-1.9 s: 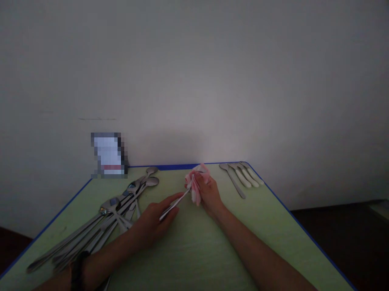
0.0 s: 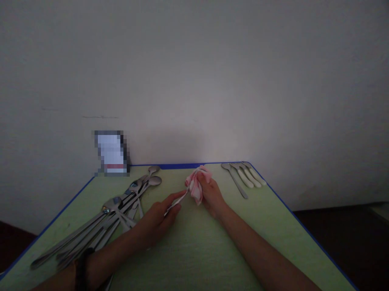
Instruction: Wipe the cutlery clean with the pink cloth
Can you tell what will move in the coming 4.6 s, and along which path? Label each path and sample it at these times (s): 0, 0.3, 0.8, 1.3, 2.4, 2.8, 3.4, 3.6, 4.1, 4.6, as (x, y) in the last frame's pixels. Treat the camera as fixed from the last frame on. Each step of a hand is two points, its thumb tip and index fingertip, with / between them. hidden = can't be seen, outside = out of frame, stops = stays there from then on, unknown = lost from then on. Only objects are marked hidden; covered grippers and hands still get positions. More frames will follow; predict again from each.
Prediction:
round metal spoon: (185, 193) (184, 196) (192, 194) (185, 202) (189, 192) (185, 198) (185, 193) (185, 193) (182, 191) (190, 194)
pink cloth: (198, 182) (194, 186) (203, 182) (189, 191) (202, 179) (194, 187) (200, 180) (199, 181) (186, 191) (201, 183)
left hand: (179, 206)/(184, 194) (180, 207)/(184, 195) (183, 213)/(182, 215) (183, 213)/(177, 220) (180, 209)/(173, 224) (182, 210)/(175, 222) (173, 209)/(165, 226) (174, 206)/(167, 221) (181, 206)/(176, 217) (183, 214)/(174, 224)
right hand: (198, 171)/(191, 177) (197, 172)/(189, 178) (207, 168)/(202, 174) (192, 177)/(184, 189) (202, 169)/(199, 171) (197, 173)/(188, 179) (202, 170)/(194, 175) (200, 171)/(194, 175) (187, 179)/(184, 189) (201, 169)/(198, 175)

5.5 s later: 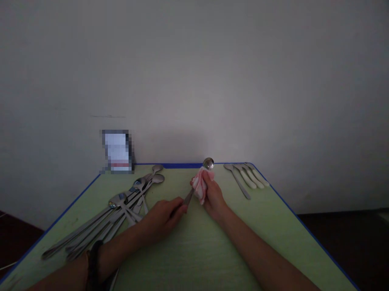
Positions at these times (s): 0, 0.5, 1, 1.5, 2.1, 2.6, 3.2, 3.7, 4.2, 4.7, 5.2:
round metal spoon: (193, 192) (193, 193) (193, 190) (191, 188) (191, 183) (191, 182) (192, 180) (193, 179) (195, 176) (189, 190) (202, 209)
pink cloth: (201, 184) (204, 181) (203, 182) (199, 184) (196, 185) (195, 186) (195, 185) (195, 185) (197, 187) (203, 201) (222, 211)
left hand: (186, 207)/(181, 217) (181, 217)/(174, 223) (182, 209)/(176, 217) (183, 202)/(179, 212) (184, 203)/(179, 212) (184, 204)/(178, 212) (185, 203)/(181, 211) (185, 202)/(182, 209) (185, 201)/(181, 208) (182, 195)/(180, 200) (186, 217)/(187, 191)
right hand: (203, 169)/(197, 176) (209, 167)/(203, 171) (204, 168)/(199, 174) (199, 172)/(193, 178) (196, 175)/(190, 181) (196, 175)/(188, 182) (195, 175)/(188, 182) (195, 175)/(187, 183) (194, 175)/(190, 185) (191, 199)/(194, 202) (210, 217)/(214, 214)

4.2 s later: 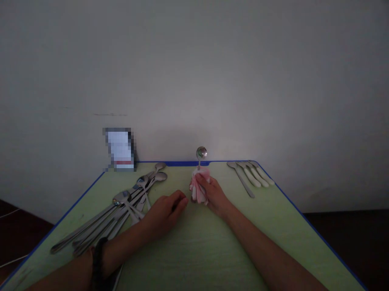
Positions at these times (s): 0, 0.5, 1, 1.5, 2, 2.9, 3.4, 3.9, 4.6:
round metal spoon: (198, 175) (192, 188) (205, 208) (204, 207) (205, 200) (203, 197) (201, 204) (199, 199) (203, 210)
pink cloth: (199, 185) (206, 200) (226, 210) (227, 208) (244, 199) (244, 199) (219, 206) (200, 198) (228, 210)
left hand: (187, 199)/(184, 206) (185, 194)/(182, 198) (189, 215)/(189, 189) (189, 211)/(186, 204) (188, 207)/(184, 198) (187, 202)/(182, 195) (191, 209)/(188, 198) (181, 193)/(185, 217) (186, 209)/(182, 215)
right hand: (197, 173)/(193, 183) (193, 198)/(197, 201) (213, 216)/(218, 213) (218, 213)/(221, 212) (233, 201)/(240, 208) (232, 198)/(239, 208) (210, 210)/(215, 211) (200, 198)/(205, 203) (216, 214)/(209, 210)

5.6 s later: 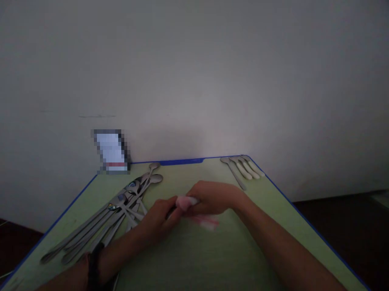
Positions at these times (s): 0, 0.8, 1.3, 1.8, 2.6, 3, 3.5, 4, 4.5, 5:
round metal spoon: hidden (195, 189) (183, 209) (190, 191) (193, 188) (191, 190) (190, 193) (184, 203) (192, 166) (187, 185)
pink cloth: (196, 212) (231, 183) (188, 212) (214, 189) (224, 184) (224, 188) (208, 193) (198, 205) (191, 169) (199, 166)
left hand: (183, 204)/(182, 213) (171, 187)/(171, 209) (179, 200)/(166, 216) (168, 183)/(169, 202) (168, 183)/(169, 203) (164, 186)/(168, 198) (166, 187)/(169, 201) (173, 191)/(180, 211) (182, 202)/(188, 203) (182, 211)/(170, 224)
right hand: (188, 214)/(197, 213) (221, 185)/(226, 190) (185, 211)/(197, 213) (211, 188)/(219, 192) (215, 186)/(220, 189) (212, 187)/(214, 196) (200, 196)/(210, 198) (189, 208)/(198, 209) (189, 155)/(181, 161) (201, 152)/(196, 158)

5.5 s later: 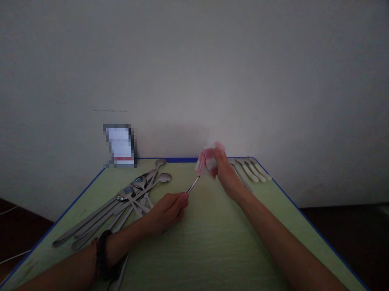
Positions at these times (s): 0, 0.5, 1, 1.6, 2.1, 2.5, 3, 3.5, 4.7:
round metal spoon: (194, 183) (198, 192) (190, 190) (191, 186) (188, 190) (188, 188) (189, 185) (192, 191) (194, 194)
pink cloth: (208, 158) (210, 172) (201, 173) (207, 169) (198, 177) (200, 177) (200, 167) (202, 173) (206, 176)
left hand: (188, 194)/(182, 212) (191, 204)/(179, 222) (190, 198)/(184, 216) (190, 196)/(184, 212) (188, 194)/(183, 209) (189, 196)/(182, 213) (188, 193)/(191, 202) (188, 199)/(191, 207) (190, 204)/(191, 213)
right hand: (214, 148)/(210, 146) (204, 175)/(208, 180) (199, 163)/(190, 173) (204, 161)/(202, 175) (194, 171)/(185, 181) (198, 167)/(193, 174) (201, 168)/(201, 166) (202, 171)/(199, 168) (203, 178)/(198, 170)

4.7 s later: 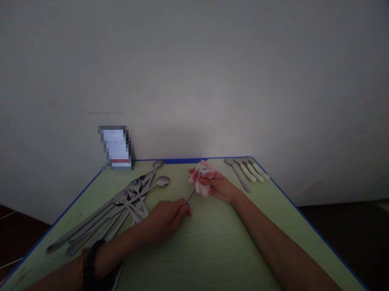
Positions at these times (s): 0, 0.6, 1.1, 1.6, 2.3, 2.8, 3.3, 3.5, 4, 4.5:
round metal spoon: (190, 196) (190, 193) (190, 192) (191, 191) (188, 190) (188, 186) (181, 181) (178, 178) (184, 182) (209, 168)
pink cloth: (202, 177) (203, 177) (201, 175) (203, 175) (199, 176) (204, 171) (193, 174) (188, 174) stops
left hand: (186, 206)/(187, 215) (187, 204)/(189, 212) (187, 203)/(189, 211) (186, 201)/(189, 205) (185, 198)/(186, 206) (184, 192)/(185, 203) (179, 187)/(181, 197) (178, 185)/(180, 194) (181, 189)/(182, 201) (184, 193)/(187, 206)
right hand: (199, 179)/(194, 171) (202, 166)/(196, 174) (198, 167)/(195, 172) (200, 169)/(199, 173) (196, 167)/(191, 177) (206, 162)/(199, 170) (193, 171)/(199, 162) (193, 178)/(195, 165) (185, 179)/(186, 187) (207, 158)/(205, 169)

